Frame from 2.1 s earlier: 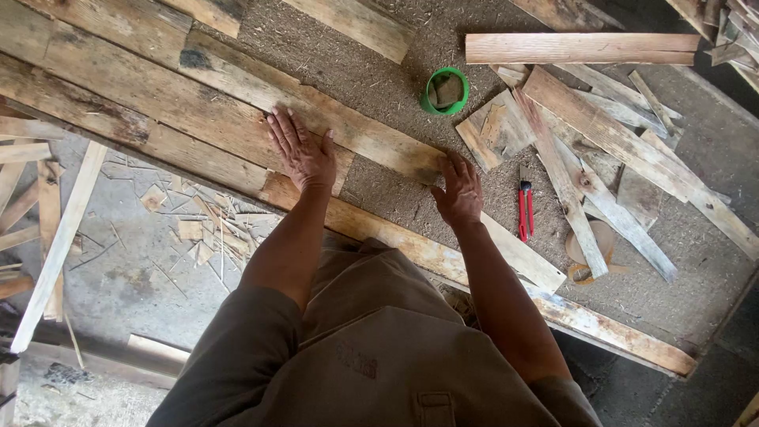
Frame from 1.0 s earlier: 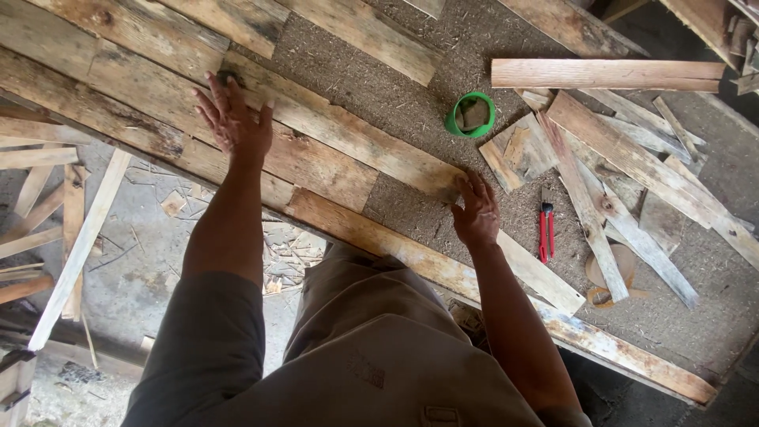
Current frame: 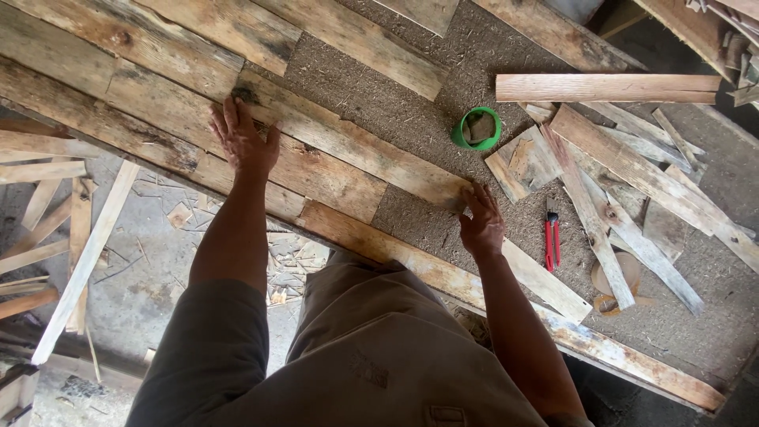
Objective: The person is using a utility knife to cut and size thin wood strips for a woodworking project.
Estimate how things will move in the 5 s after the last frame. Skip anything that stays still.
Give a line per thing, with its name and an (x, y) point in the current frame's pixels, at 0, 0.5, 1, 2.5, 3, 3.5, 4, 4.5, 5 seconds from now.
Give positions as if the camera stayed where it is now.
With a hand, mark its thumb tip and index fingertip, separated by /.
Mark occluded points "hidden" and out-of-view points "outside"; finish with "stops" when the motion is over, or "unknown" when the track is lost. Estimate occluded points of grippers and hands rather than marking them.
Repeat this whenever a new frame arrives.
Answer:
left hand: (279, 123)/(233, 97) (280, 122)/(233, 97) (282, 124)/(235, 96) (280, 127)/(234, 103) (345, 204)/(344, 213) (429, 269)/(422, 264) (455, 275)/(447, 271) (459, 290)/(451, 276) (500, 224)/(490, 227)
right hand: (457, 215)/(462, 188) (456, 212)/(461, 190) (457, 214)/(462, 190) (462, 219)/(467, 190) (532, 180)/(541, 174) (542, 167)/(547, 157) (554, 168)/(556, 161) (563, 167)/(561, 165) (542, 204)/(546, 198)

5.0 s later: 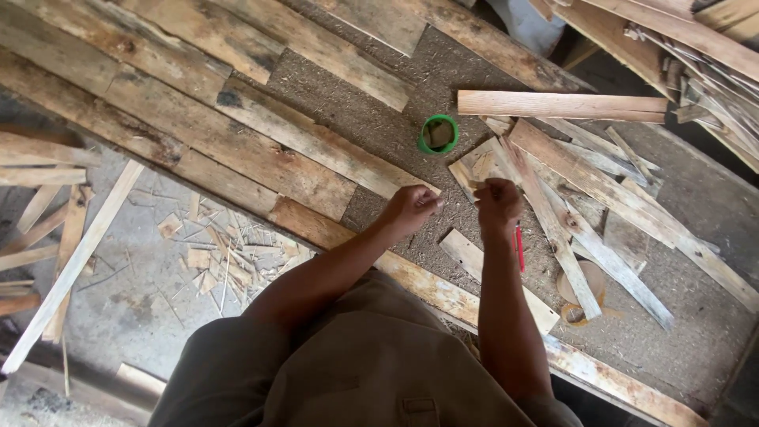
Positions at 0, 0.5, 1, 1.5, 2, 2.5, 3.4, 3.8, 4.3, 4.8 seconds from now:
small piece of brown tape: (478, 185) (445, 180) (440, 166) (431, 162) (428, 131) (430, 130) (435, 131) (426, 123) (423, 124) (421, 133)
left hand: (442, 200)/(436, 206) (441, 173)/(441, 180) (437, 158)/(433, 161) (425, 154)/(428, 150) (418, 118)/(414, 109) (427, 125)/(399, 120) (428, 123)/(423, 106) (424, 121)/(419, 99) (421, 120)/(412, 97) (409, 128)/(396, 119)
right hand: (485, 185)/(489, 179) (450, 180)/(453, 177) (453, 166)/(445, 165) (443, 163)/(440, 158) (437, 136)/(446, 133) (435, 133)/(449, 127) (444, 135)/(458, 129) (439, 153)/(436, 122) (431, 163)/(433, 123) (439, 167)/(426, 132)

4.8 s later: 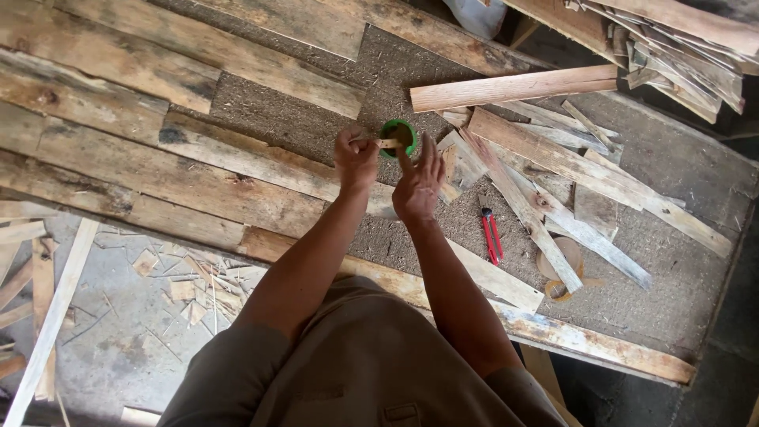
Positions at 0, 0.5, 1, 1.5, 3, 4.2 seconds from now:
small piece of brown tape: (388, 144) (359, 187) (286, 184) (176, 157) hidden hidden
left hand: (375, 141)/(360, 133) (354, 185)/(338, 175) (261, 199)/(249, 195) (202, 194)/(175, 169) (188, 192)/(152, 165) (185, 194)/(146, 167)
right hand: (412, 177)/(393, 144) (369, 184)/(369, 186) (292, 181)/(294, 182) (177, 152)/(185, 152) (165, 155)/(173, 149) (147, 153)/(173, 134)

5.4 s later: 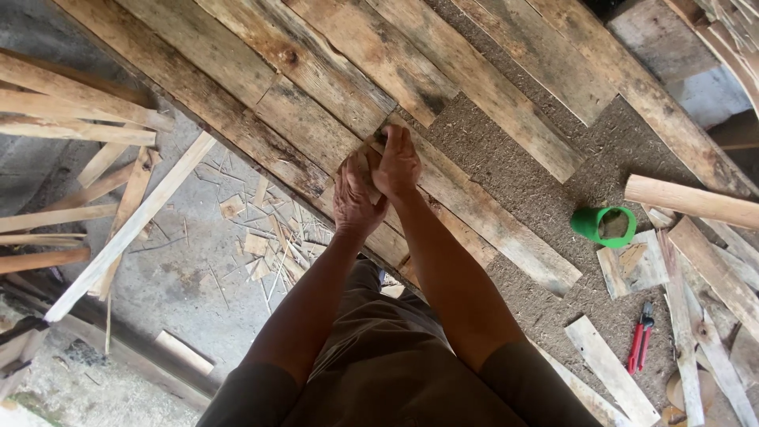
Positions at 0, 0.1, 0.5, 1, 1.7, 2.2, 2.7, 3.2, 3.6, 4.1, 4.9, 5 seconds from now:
long wood strip with reddish end: (681, 327) (681, 327) (681, 327) (681, 327) (713, 344) (740, 365) outside outside stops
wide tan wood strip: (719, 285) (719, 285) (719, 285) (719, 285) (719, 285) (719, 285) (719, 285) (719, 285) (741, 310) (747, 324) stops
whitish pointed wood strip: (749, 276) (749, 276) (749, 276) (749, 276) (749, 276) (749, 276) (749, 276) (749, 276) (749, 276) (711, 270) (737, 267) (744, 270)
left hand: (389, 192)/(351, 152) (387, 190)/(352, 152) (378, 210)/(350, 180) (348, 233)/(332, 238) (386, 298)/(366, 303) (388, 296)/(371, 295) (384, 287)/(369, 285) (381, 290)/(366, 289) (380, 298)/(364, 296) (378, 307)/(362, 306) (378, 295)/(363, 292) (378, 295)/(363, 292)
right hand: (372, 148)/(388, 133) (375, 157)/(388, 136) (434, 266)/(434, 262) (586, 346)/(593, 343) (685, 353)/(722, 348) (694, 359)/(716, 348) (723, 391)/(729, 377) (716, 374)/(730, 351) (724, 283)/(724, 273) (712, 269)/(708, 255) (716, 255)/(740, 232) (721, 258)/(740, 231)

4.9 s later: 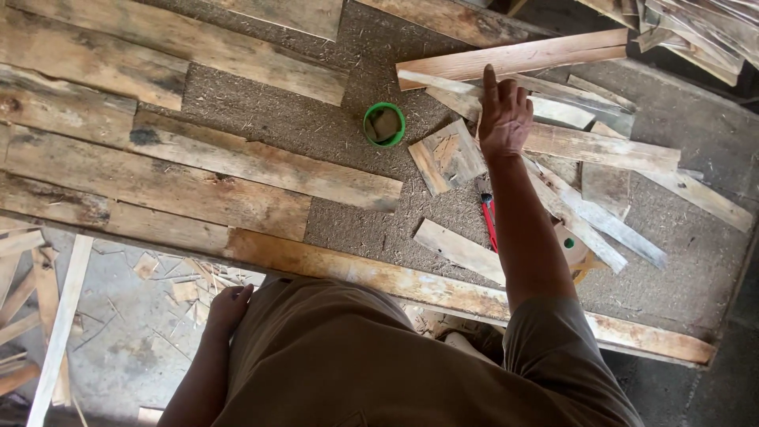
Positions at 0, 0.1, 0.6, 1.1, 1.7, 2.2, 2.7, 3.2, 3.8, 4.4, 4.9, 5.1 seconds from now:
long narrow tapered wood strip: (566, 95) (566, 95) (566, 95) (520, 95) (521, 109) (521, 110) (537, 94) (452, 94) (323, 204) (267, 175) (249, 151) (260, 154)
whitish pointed wood strip: (496, 96) (507, 96) (552, 153) stops
left hand: (251, 286)/(245, 290) (252, 286)/(244, 290) (251, 288)/(243, 294) (249, 287)/(242, 294) (251, 287)/(242, 292) (252, 286)/(243, 292) (258, 285)/(249, 288) (272, 277)/(264, 282) (246, 194)/(247, 198) (185, 148)/(188, 156) (212, 140)/(216, 143) (224, 141)/(228, 146)
right hand: (496, 96)/(491, 63) (505, 97)/(497, 62) (551, 134)/(546, 125) (530, 105)/(526, 81) (563, 109)/(559, 110) (500, 110)/(504, 94) (508, 85)/(506, 76) (422, 93)/(426, 73) (290, 220)/(278, 197) (338, 195)/(341, 179) (330, 196)/(328, 191) (323, 198)/(324, 187)

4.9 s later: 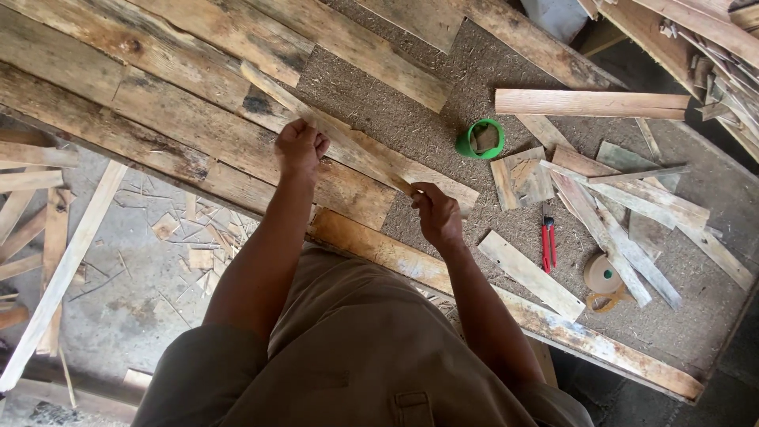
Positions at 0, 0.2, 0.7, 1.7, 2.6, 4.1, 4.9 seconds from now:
green plastic cup with sponge: (480, 139) (480, 139) (480, 139) (480, 139) (480, 139) (505, 152) (587, 240)
long narrow tapered wood strip: (344, 135) (352, 140) (364, 124) (356, 121) (367, 111) (387, 123) (416, 151)
left hand: (314, 119)/(315, 122) (319, 122)/(319, 127) (326, 142)/(302, 116) (324, 147)/(318, 111) (326, 142)/(306, 113) (392, 140)/(396, 136) (409, 169)/(412, 166)
right hand: (418, 194)/(415, 188) (414, 194)/(416, 184) (434, 171)/(434, 158) (427, 162)/(431, 153) (443, 172)/(445, 156) (485, 159)/(536, 133) (569, 237)/(621, 238)

